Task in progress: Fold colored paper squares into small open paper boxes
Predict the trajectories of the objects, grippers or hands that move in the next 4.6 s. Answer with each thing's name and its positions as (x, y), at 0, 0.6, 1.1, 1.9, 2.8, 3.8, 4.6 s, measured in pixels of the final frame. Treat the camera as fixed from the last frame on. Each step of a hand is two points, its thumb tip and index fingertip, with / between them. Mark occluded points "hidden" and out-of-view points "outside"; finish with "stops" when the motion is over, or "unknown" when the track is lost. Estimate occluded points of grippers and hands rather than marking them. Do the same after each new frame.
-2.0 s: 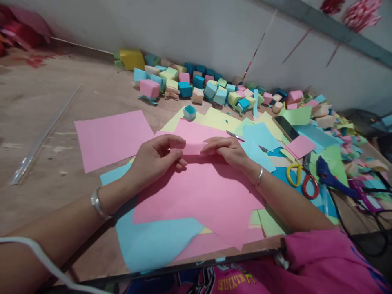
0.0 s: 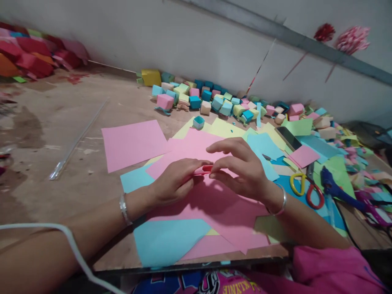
left hand: (198, 177)/(211, 175) (203, 176)/(210, 179) (203, 173)/(213, 163) (203, 172)/(208, 177) (206, 174)/(210, 178) (199, 177)/(210, 174) (200, 171)/(199, 175)
right hand: (212, 173)/(213, 175) (217, 169)/(219, 176) (212, 168)/(218, 168) (212, 166)/(214, 162) (213, 169)/(212, 175) (204, 178)/(207, 175) (207, 172)/(205, 174)

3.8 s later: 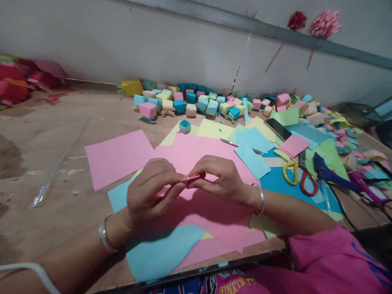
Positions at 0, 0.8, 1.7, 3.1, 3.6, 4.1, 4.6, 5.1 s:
folded pink paper: (192, 178) (187, 176) (171, 156) (185, 169) (190, 175) (189, 175) (189, 172) (194, 162)
left hand: (182, 184)/(191, 181) (183, 178)/(183, 182) (186, 169)/(188, 169) (190, 177)/(191, 186) (191, 181)/(190, 193) (194, 181)/(192, 191) (197, 186)/(193, 192) (190, 178)/(185, 163)
right hand: (185, 185)/(191, 181) (188, 178)/(189, 180) (187, 175)/(192, 173) (200, 167)/(188, 159) (202, 169)/(197, 174) (193, 179)/(195, 178) (203, 164)/(199, 163) (207, 150)/(204, 145)

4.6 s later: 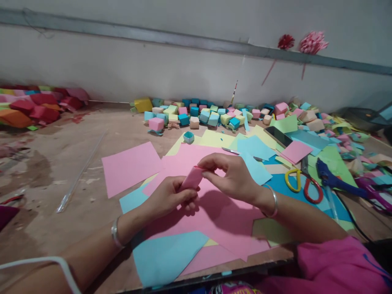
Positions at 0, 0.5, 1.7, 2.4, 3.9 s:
folded pink paper: (192, 179) (198, 170) (197, 177) stops
left hand: (200, 192)/(197, 198) (194, 184)/(190, 171) (186, 189)/(188, 193) (186, 190)/(188, 196) (186, 184)/(186, 187)
right hand: (205, 171)/(201, 170) (210, 158)/(206, 154) (208, 172)/(208, 174) (211, 192)/(210, 192) (212, 183)/(210, 189)

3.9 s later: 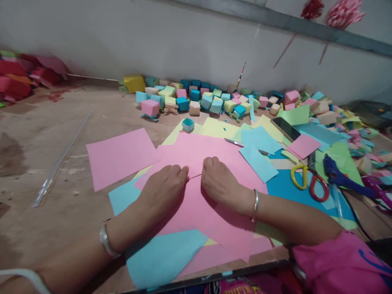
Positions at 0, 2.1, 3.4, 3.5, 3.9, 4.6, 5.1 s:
folded pink paper: (195, 171) (194, 173) (191, 169) (190, 172) (190, 170) (189, 167) (188, 163)
left hand: (184, 178)/(183, 181) (186, 181)/(172, 188) (179, 172)/(184, 156) (176, 171)/(181, 158) (172, 169)/(181, 169) (175, 166)/(178, 164) (178, 166)/(179, 165)
right hand: (213, 178)/(210, 184) (228, 187)/(227, 191) (202, 167)/(204, 168) (202, 171)/(203, 165) (212, 165)/(207, 164) (208, 161)/(206, 168) (202, 170)/(197, 173)

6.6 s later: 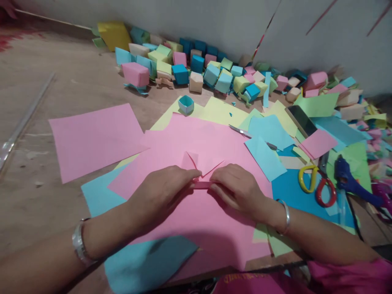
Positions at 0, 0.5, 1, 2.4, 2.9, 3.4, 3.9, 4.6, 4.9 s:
folded pink paper: (202, 175) (201, 176) (202, 174) (200, 190) (207, 130) (181, 92) (197, 115) (211, 117) (216, 118)
left hand: (191, 186)/(199, 178) (188, 174)/(192, 164) (188, 172)/(191, 162) (188, 195)/(196, 196) (197, 164)/(194, 143) (204, 98)/(202, 111) (208, 114)/(198, 157) (229, 155)/(216, 137) (224, 126)/(220, 143)
right hand: (212, 188)/(213, 188) (219, 178)/(214, 176) (215, 175)/(215, 171) (213, 205)/(208, 188) (234, 148)/(223, 145) (214, 102)/(198, 108) (229, 98)/(217, 110) (242, 83)/(238, 107) (251, 75)/(250, 98)

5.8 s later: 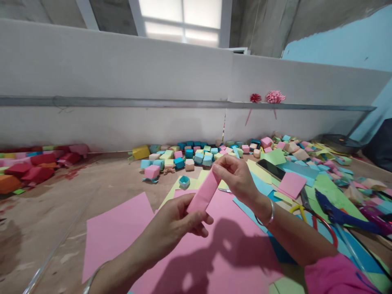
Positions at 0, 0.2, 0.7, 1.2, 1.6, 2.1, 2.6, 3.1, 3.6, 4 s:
folded pink paper: (204, 193) (205, 191) (207, 175) (204, 180) (205, 176) (202, 173) (203, 176) (206, 174) (206, 176) (203, 180)
left hand: (211, 207)/(210, 213) (209, 208)/(208, 214) (194, 203)/(191, 204) (187, 199)/(189, 199) (190, 194)/(189, 196) (184, 190)/(181, 188) (186, 190)/(183, 194) (187, 194)/(188, 192) (186, 191)/(186, 198) (194, 190)/(186, 182)
right hand: (214, 168)/(219, 174) (214, 166)/(218, 173) (220, 155)/(224, 164) (215, 160)/(218, 169) (223, 156)/(222, 164) (227, 162)/(226, 165) (226, 165)/(226, 167) (226, 156)/(224, 162) (227, 161)/(226, 164) (223, 168)/(224, 173)

